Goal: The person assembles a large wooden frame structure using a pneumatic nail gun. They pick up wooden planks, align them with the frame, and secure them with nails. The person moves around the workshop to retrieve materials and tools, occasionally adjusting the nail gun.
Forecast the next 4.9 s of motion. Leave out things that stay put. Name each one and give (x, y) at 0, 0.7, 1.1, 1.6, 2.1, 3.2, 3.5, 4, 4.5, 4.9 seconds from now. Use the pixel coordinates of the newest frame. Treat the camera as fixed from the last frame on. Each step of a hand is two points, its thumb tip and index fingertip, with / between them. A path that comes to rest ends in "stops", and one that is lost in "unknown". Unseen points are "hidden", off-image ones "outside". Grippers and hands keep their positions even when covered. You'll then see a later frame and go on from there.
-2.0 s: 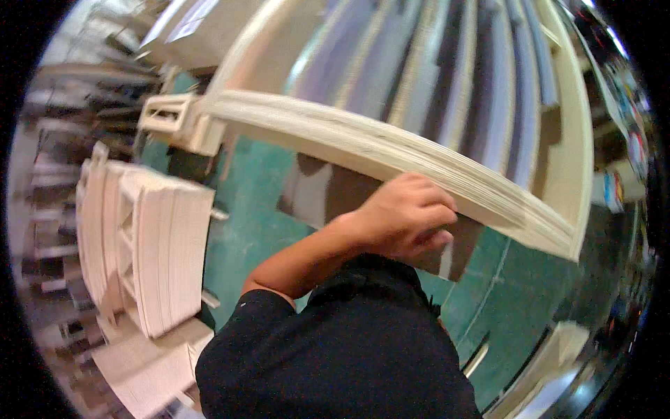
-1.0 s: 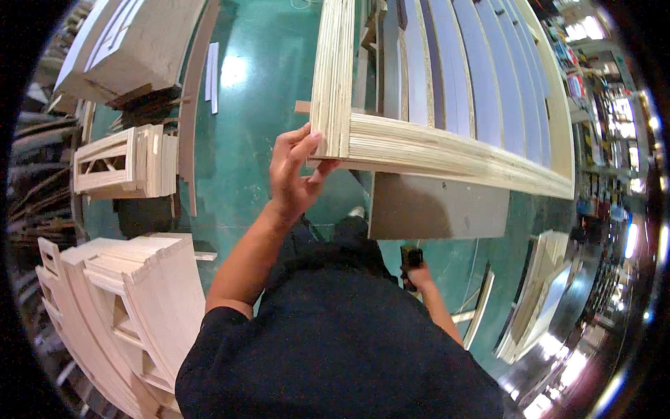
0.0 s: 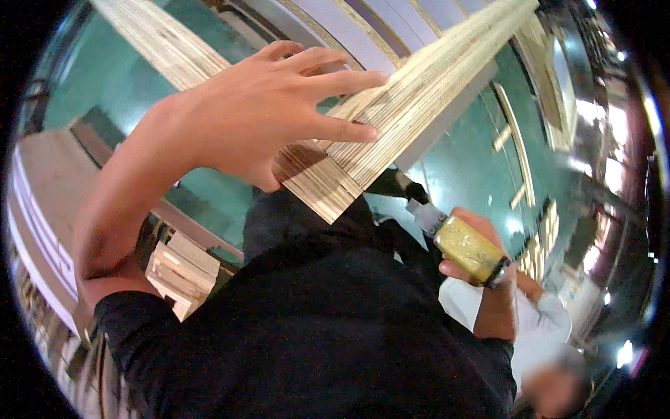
yellow pneumatic nail gun: (468, 249) (430, 212) (431, 213) (425, 230) (413, 237) (511, 164) (519, 120) (534, 27) (498, 2) outside
left hand: (275, 159)/(373, 130) (297, 151)/(369, 133) (302, 147)/(370, 126) (308, 143)/(357, 118) (320, 152)/(366, 99) (534, 93)/(531, 91) (514, 57)/(509, 55) (497, 17)/(494, 16) outside outside
right hand: (437, 263)/(448, 234) (395, 256)/(405, 208) (402, 257)/(418, 198) (398, 261)/(413, 204) (407, 253)/(409, 235) (503, 162)/(502, 164) (516, 116)/(516, 118) (530, 32)/(531, 24) (497, 9)/(495, 5) outside

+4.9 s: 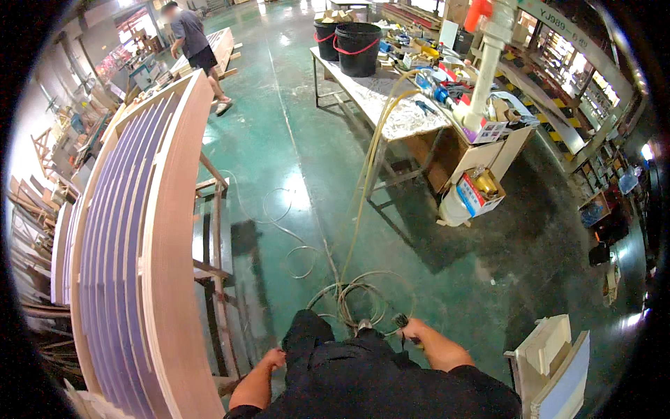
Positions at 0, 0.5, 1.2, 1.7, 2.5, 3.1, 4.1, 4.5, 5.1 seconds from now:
yellow pneumatic nail gun: (404, 325) (350, 262) (335, 154) (393, 115) (399, 115) stops
small plywood block: hidden hidden hidden hidden hidden (374, 44) (320, 72) (248, 132) (197, 127)
small plywood block: hidden hidden hidden hidden hidden hidden hidden (243, 132) (192, 114)
left hand: (286, 353)/(285, 348) (288, 273)/(291, 274) (267, 222)/(268, 224) (251, 169)/(251, 175) (356, 41)/(364, 39) (359, 43)/(369, 43) (321, 70)/(324, 75) (251, 139)/(248, 146) (198, 134)/(193, 138)
right hand: (398, 333)/(406, 332) (347, 275)/(357, 271) (333, 167)/(336, 168) (389, 128)/(400, 122) (330, 150)/(332, 156) (306, 121)/(307, 126) (282, 113)/(286, 126) (250, 119)/(236, 140) (206, 111)/(182, 117)

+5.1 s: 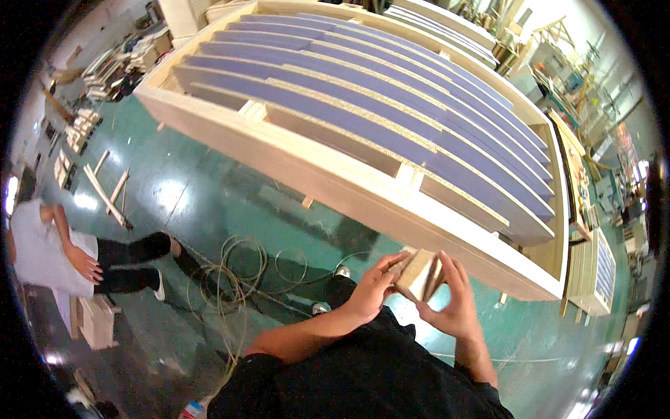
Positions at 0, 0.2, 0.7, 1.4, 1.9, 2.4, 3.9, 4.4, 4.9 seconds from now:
small plywood block: (412, 272) (353, 223) (235, 95) (250, 114) (253, 112) (254, 111) (243, 107) (240, 115) (236, 128)
small plywood block: (430, 278) (458, 206) (401, 156) (402, 179) (401, 175) (404, 178) stops
left hand: (393, 268)/(401, 255) (330, 214)/(346, 207) (248, 102)/(247, 77) (256, 113)/(250, 101) (251, 118)/(250, 94) (258, 119)/(257, 96) (252, 106)/(251, 90) (307, 121)/(309, 107) (292, 310)/(286, 303)
right hand: (420, 304)/(442, 253) (457, 240)/(477, 191) (411, 183)/(403, 160) (411, 189)/(429, 172) (398, 178)/(420, 163) (404, 175)/(422, 164) (340, 275)/(360, 269) outside outside

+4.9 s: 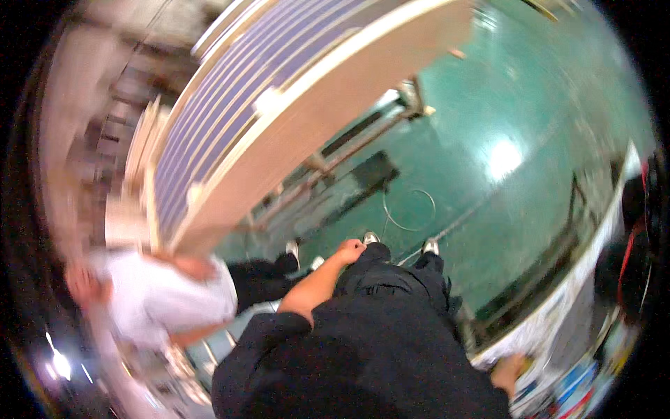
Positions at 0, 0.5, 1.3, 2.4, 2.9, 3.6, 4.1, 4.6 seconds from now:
yellow pneumatic nail gun: (521, 366) (447, 340) (189, 181) (178, 198) (185, 190) (257, 93) (263, 90) (257, 97)
small plywood block: (268, 102) (268, 102) (268, 102) (268, 102) (268, 102) (268, 102) (277, 103) (282, 101)
left hand: (365, 246)/(360, 247) (363, 231)/(362, 232) (217, 212)/(203, 183) (216, 210)/(203, 182) (217, 210)/(203, 183) (203, 198)/(199, 184) (284, 140)/(274, 102) (290, 139)/(281, 101)
right hand: (529, 339)/(526, 343) (534, 319)/(529, 322) (220, 182)/(222, 160) (199, 188)/(202, 181) (207, 181)/(211, 174) (301, 89)/(299, 82) (313, 86)/(290, 83) (307, 89)/(287, 86)

